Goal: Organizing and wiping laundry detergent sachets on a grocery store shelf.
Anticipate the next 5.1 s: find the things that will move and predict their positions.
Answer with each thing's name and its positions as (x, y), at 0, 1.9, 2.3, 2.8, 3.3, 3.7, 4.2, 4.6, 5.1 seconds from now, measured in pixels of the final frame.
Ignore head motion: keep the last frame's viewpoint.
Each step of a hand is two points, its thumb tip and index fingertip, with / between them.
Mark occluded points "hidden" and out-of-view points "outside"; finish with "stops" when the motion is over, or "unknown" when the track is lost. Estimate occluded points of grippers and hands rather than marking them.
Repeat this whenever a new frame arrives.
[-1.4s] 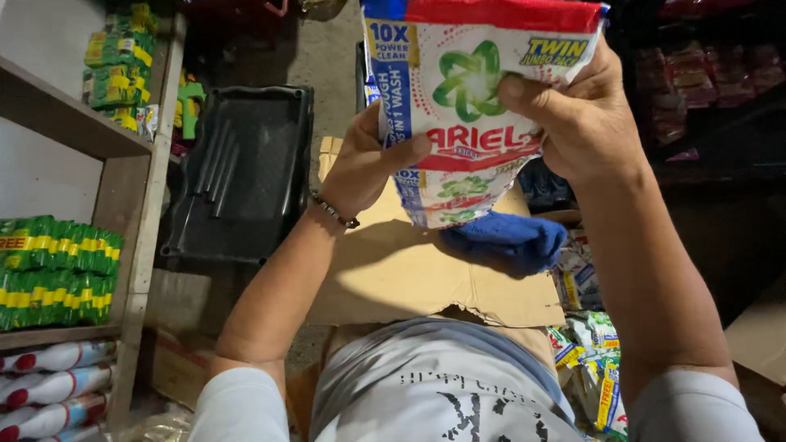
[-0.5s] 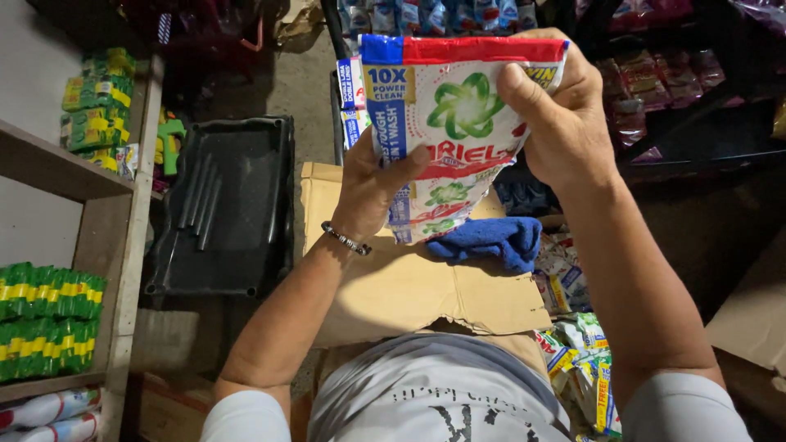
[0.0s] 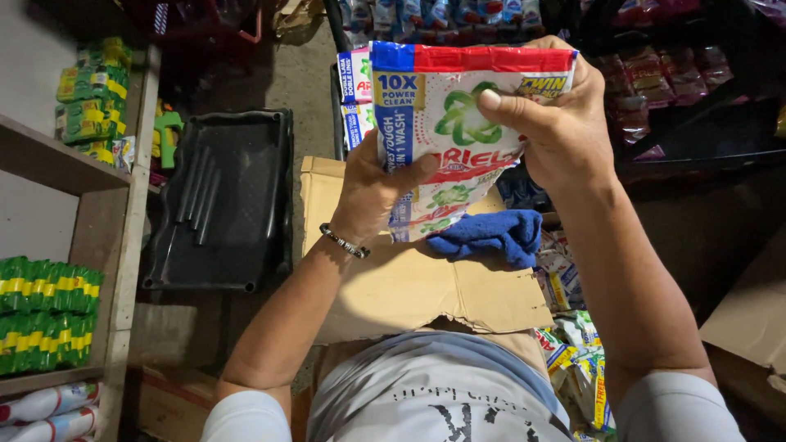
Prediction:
strip of red and white Ariel sachets: (457, 145) (445, 129) (445, 139) (466, 167) (454, 153) (480, 124) (491, 116) (448, 229) (475, 222)
left hand: (433, 167)/(427, 137) (426, 138)/(415, 122) (431, 130)/(423, 115) (456, 184)/(439, 122) (453, 157)/(417, 117) (357, 206)/(377, 209) (385, 199)/(442, 222) (359, 146)/(390, 126) (403, 187)/(435, 185)
right hand: (490, 105)/(517, 77) (492, 91)/(507, 3) (448, 65)/(465, 26) (483, 100)/(509, 93) (464, 75)/(473, 66) (512, 21)/(496, 12) (536, 38)/(521, 33) (487, 327)/(481, 319) (515, 195)/(492, 174)

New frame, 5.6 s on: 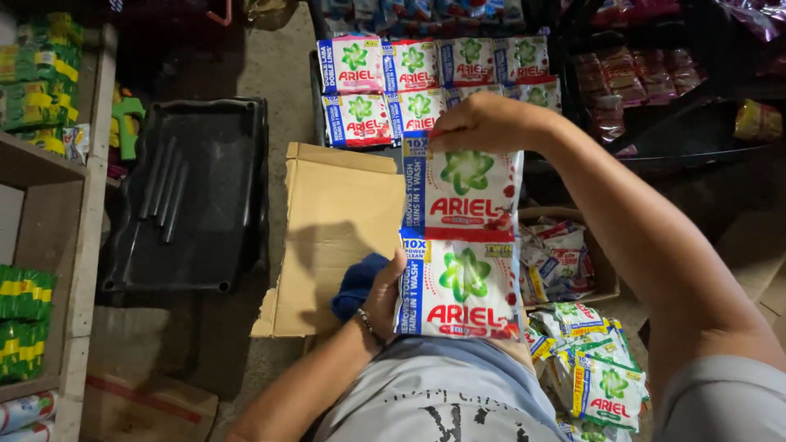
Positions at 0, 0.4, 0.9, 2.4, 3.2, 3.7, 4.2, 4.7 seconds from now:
strip of red and white Ariel sachets: (462, 236) (436, 206) (436, 229) (446, 252) (454, 262) (436, 135) (367, 177) (357, 181)
left hand: (400, 248)/(441, 243) (360, 200)/(416, 191) (378, 200)/(425, 204) (419, 221)/(409, 228) (438, 230)/(432, 241) (414, 144)/(402, 110) (355, 185)/(338, 165) (348, 189)/(326, 173)
right hand: (437, 147)/(435, 146) (416, 270)/(422, 227) (515, 213)/(481, 189) (480, 226)/(470, 239) (483, 244)/(475, 250) (440, 149)/(455, 127) (372, 182)/(381, 168) (357, 196)/(368, 180)

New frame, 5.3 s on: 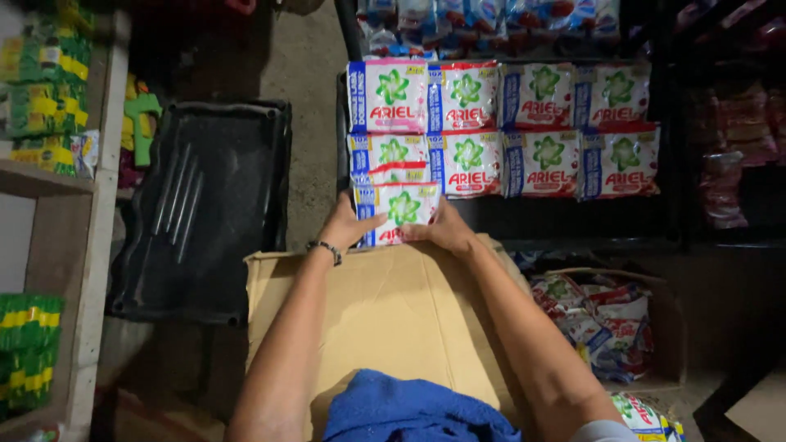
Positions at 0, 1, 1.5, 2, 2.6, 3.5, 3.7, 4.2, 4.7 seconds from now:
strip of red and white Ariel sachets: (397, 209) (416, 211) (414, 221) (412, 214) (411, 221) (384, 211) (340, 204) (305, 195) (303, 192)
left hand: (392, 217)/(363, 193) (408, 192)/(393, 181) (400, 201)/(386, 194) (398, 190)/(385, 192) (392, 192)/(389, 203) (363, 203)/(361, 197) (308, 206)/(315, 195) (270, 207)/(279, 190) (270, 204)/(278, 188)
right hand: (391, 237)/(407, 209) (440, 199)/(435, 195) (439, 203)/(436, 209) (435, 212)/(440, 204) (436, 201)/(432, 211) (435, 182)/(422, 194) (415, 157)/(414, 150) (368, 160)/(394, 137) (366, 160)/(393, 150)

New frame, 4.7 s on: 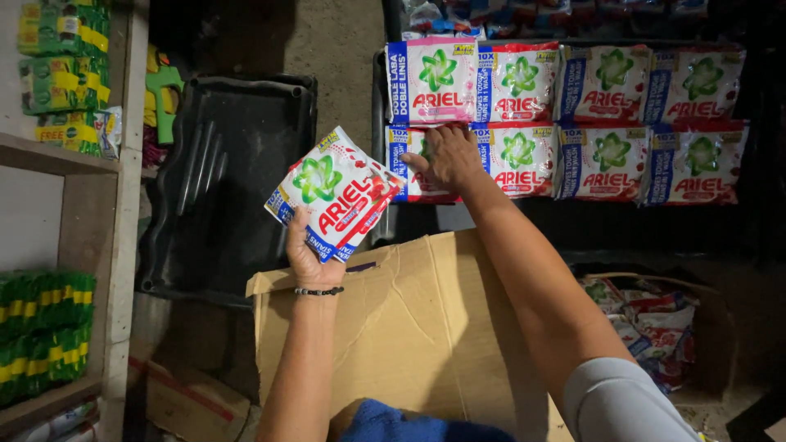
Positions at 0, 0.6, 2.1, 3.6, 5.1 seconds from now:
pink and white Ariel sachet stack: (432, 81) (432, 81) (427, 99) stops
red and white Ariel sachet stack: (431, 162) (428, 188) stops
red and white Ariel sachet stack: (516, 160) (516, 160) (516, 160) (516, 160) (507, 188)
left hand: (298, 208)/(306, 188) (299, 205)/(309, 185) (316, 207)/(323, 184) (309, 200)/(317, 179) (314, 199)/(321, 180)
right hand: (402, 155)/(432, 142) (420, 176)/(418, 156) (401, 100)/(432, 74) (465, 107)/(484, 105) (470, 186)/(488, 158)

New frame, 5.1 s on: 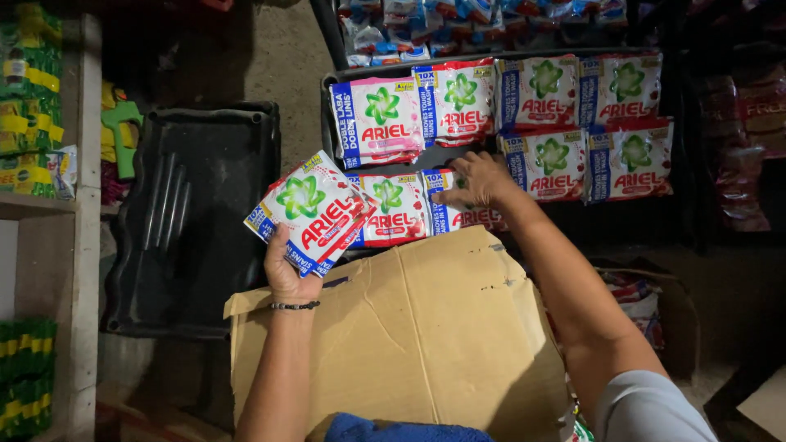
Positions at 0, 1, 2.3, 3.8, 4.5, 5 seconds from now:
strip of red and white Ariel sachets: (312, 214) (316, 207) (314, 205) (336, 204) (342, 208) (343, 205)
red and white Ariel sachet stack: (457, 101) (456, 116) stops
red and white Ariel sachet stack: (538, 93) (538, 93) (538, 93) (538, 93) (514, 123) (516, 125)
red and white Ariel sachet stack: (544, 166) (544, 166) (535, 170) (534, 195) stops
left hand: (278, 227)/(285, 208) (289, 224)/(294, 203) (281, 217)/(287, 197) (303, 213)/(311, 192) (318, 219)/(323, 193) (319, 217)/(322, 193)
right hand: (435, 199)/(452, 169) (429, 120)/(444, 80) (507, 150)/(523, 127) (519, 154)/(532, 148) (487, 107)/(508, 106) (489, 113)/(500, 99)

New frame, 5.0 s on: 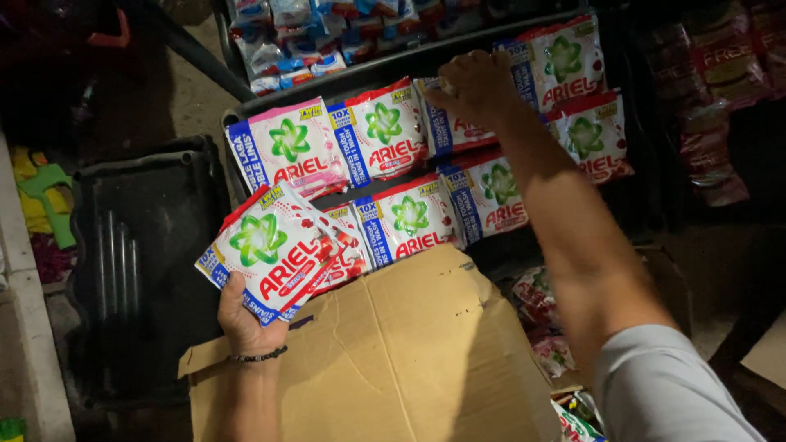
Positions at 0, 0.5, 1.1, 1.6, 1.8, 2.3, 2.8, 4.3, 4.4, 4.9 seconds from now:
strip of red and white Ariel sachets: (273, 252) (271, 244) (275, 238) (268, 236) (274, 236) (277, 235) (276, 232) (353, 347) (347, 350) (425, 424)
flat brown cardboard sheet: (368, 359) (368, 359) (368, 359) (368, 359) (368, 359) (368, 359) (368, 359) (422, 408) (421, 403) outside
red and white Ariel sachet stack: (461, 113) (486, 95) stops
red and white Ariel sachet stack: (558, 65) (544, 73) (558, 81) (591, 62) stops
red and white Ariel sachet stack: (586, 141) (586, 141) (586, 141) (588, 157) (595, 157) (592, 165) (599, 180) (662, 215) stops
left hand: (241, 279)/(246, 241) (240, 272)/(245, 238) (242, 264)/(251, 233) (239, 264)/(245, 220) (245, 264)/(249, 222) (237, 259)/(244, 223) (238, 256)/(246, 223) (312, 366)/(321, 323) (305, 369)/(317, 329) outside/(378, 402)
right hand: (431, 96)/(442, 74) (512, 39)/(528, 35) (512, 51)/(534, 40) (561, 114)/(566, 116) (549, 117)/(566, 120) (543, 118)/(562, 131) (542, 130)/(562, 124) (543, 397)/(555, 350) (540, 392)/(548, 346) (551, 396)/(464, 355)

